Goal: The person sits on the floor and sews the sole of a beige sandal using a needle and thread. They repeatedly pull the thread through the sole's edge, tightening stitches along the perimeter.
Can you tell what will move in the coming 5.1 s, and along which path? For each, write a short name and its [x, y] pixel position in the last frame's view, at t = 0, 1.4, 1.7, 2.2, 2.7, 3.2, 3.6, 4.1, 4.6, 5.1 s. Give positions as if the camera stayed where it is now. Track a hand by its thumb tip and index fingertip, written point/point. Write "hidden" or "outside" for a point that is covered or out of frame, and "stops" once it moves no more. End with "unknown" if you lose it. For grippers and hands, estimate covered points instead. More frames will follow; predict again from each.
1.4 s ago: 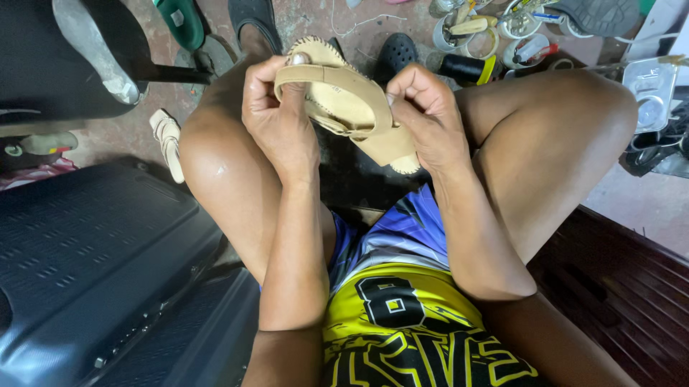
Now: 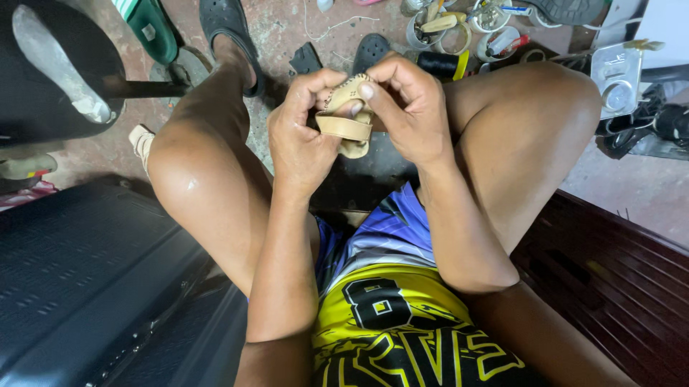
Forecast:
beige slingback sandal: [347, 113] [355, 159] [372, 144] [390, 142] [355, 161] [229, 145] [219, 93] [220, 79] [268, 74] [318, 65]
left hand: [355, 104]/[336, 81] [348, 90]/[356, 82] [363, 100]/[387, 99] [387, 141]/[378, 78] [347, 157]/[308, 78] [176, 151]/[112, 57] [169, 77]/[125, 16] [178, 59]/[147, 10] [256, 107]/[234, 90] [307, 88]/[287, 63]
right hand: [362, 84]/[365, 88] [373, 90]/[370, 75] [390, 75]/[394, 79] [431, 66]/[427, 86] [375, 126]/[383, 86] [283, 145]/[285, 123] [271, 122]/[261, 74] [274, 141]/[251, 67] [312, 113]/[307, 36] [329, 100]/[334, 36]

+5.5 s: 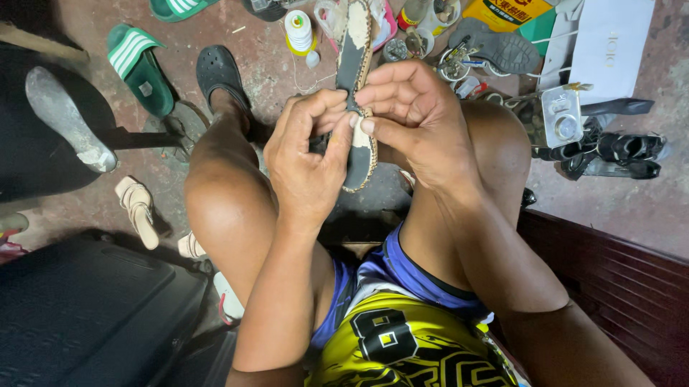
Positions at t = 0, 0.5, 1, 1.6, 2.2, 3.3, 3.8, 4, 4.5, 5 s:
beige slingback sandal: [356, 95] [344, 94] [347, 108] [348, 117] [352, 115] [348, 115] [354, 117] [355, 112] [355, 116] [357, 119]
left hand: [350, 117]/[337, 94] [337, 114]/[322, 92] [332, 113]/[318, 90] [339, 121]/[326, 103] [348, 122]/[332, 96] [339, 120]/[322, 104] [344, 122]/[331, 110] [344, 121]/[328, 107] [348, 121]/[332, 110] [343, 117]/[332, 114]
right hand: [367, 125]/[375, 80] [351, 129]/[358, 86] [359, 129]/[362, 84] [361, 130]/[361, 90] [363, 126]/[365, 87] [358, 127]/[357, 98] [363, 126]/[362, 98] [361, 125]/[361, 92] stops

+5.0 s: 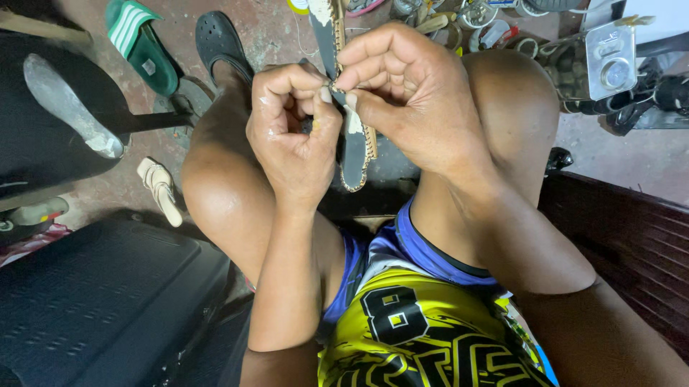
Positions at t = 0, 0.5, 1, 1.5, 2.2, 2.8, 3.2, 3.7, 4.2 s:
beige slingback sandal: [343, 90] [349, 88] [343, 100] [350, 99] [336, 101] [316, 102] [311, 98] [314, 102] [308, 101]
left hand: [328, 89]/[313, 87] [338, 86]/[319, 68] [317, 89]/[316, 76] [345, 91]/[333, 84] [288, 73]/[314, 74] [318, 91]/[311, 78] [313, 88]/[301, 73] [317, 89]/[298, 70] [312, 86]/[295, 68]
right hand: [351, 99]/[347, 57] [358, 95]/[352, 56] [361, 102]/[345, 64] [356, 111]/[348, 68] [363, 100]/[355, 65] [367, 75]/[364, 50] [361, 85]/[363, 46] [364, 90]/[360, 49] [351, 118]/[350, 61]

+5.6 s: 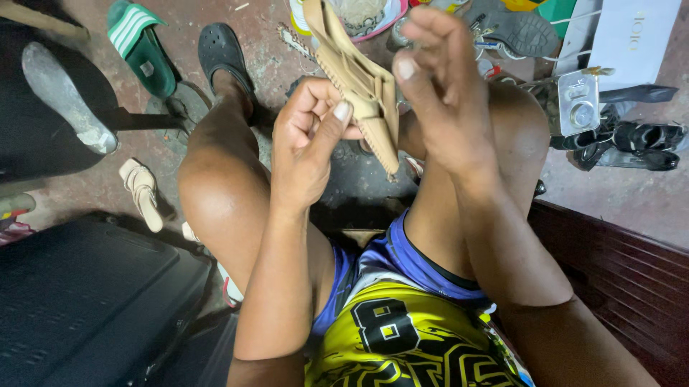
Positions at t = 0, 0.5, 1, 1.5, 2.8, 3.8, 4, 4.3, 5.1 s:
beige slingback sandal: [353, 84] [393, 76] [393, 70] [382, 77] [424, 55] [478, 61] [483, 62] [459, 74] [389, 83]
left hand: [344, 105]/[347, 101] [351, 104]/[343, 109] [351, 106]/[331, 73] [345, 128]/[343, 89] [380, 114]/[377, 107] [425, 85]/[422, 77] [435, 87]/[429, 82] [420, 109]/[403, 108] [337, 127]/[329, 121]
right hand: [397, 60]/[416, 17] [397, 92]/[392, 48] [383, 103]/[399, 42] [376, 109]/[385, 51] [413, 82]/[430, 38] [455, 86]/[462, 41] [462, 83]/[465, 41] [435, 103]/[439, 61] [360, 119]/[376, 65]

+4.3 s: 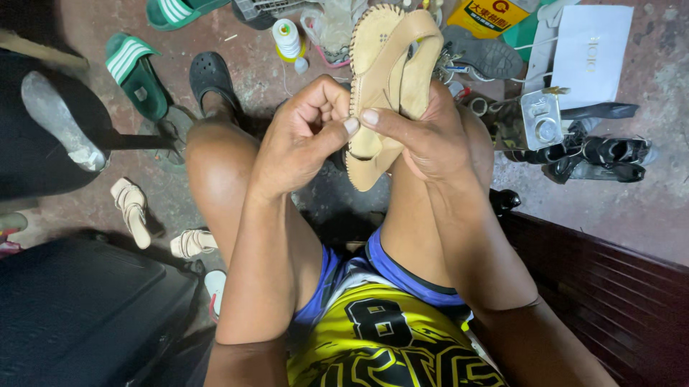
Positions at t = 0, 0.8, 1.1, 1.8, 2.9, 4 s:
beige slingback sandal: [388, 95] [326, 103] [325, 104] [336, 96] [340, 108] [290, 110]
left hand: [356, 125]/[342, 124] [284, 141]/[276, 136] [279, 137]/[273, 130] [290, 134]/[288, 115] [295, 130]/[296, 134] [282, 119]/[283, 118]
right hand: [371, 119]/[372, 84] [309, 134]/[318, 88] [311, 127]/[319, 92] [313, 124]/[324, 84] [318, 133]/[321, 92] [306, 127]/[314, 124]

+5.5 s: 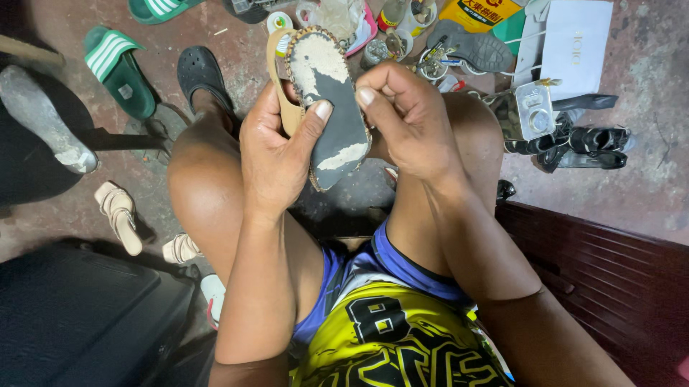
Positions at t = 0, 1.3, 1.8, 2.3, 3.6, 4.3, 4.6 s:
beige slingback sandal: [327, 108] [322, 115] [336, 122] [343, 126] [257, 181] [267, 137] [289, 129]
left hand: [326, 104]/[320, 86] [308, 101]/[315, 86] [333, 114]/[333, 92] [328, 119]/[333, 108] [233, 154]/[280, 142] [212, 121]/[234, 113] [255, 110]/[245, 87]
right hand: [362, 95]/[358, 101] [368, 86]/[364, 95] [369, 105]/[377, 90] [367, 94]/[375, 105] [343, 200]/[347, 160] [337, 183]/[333, 155] [349, 170]/[345, 158]

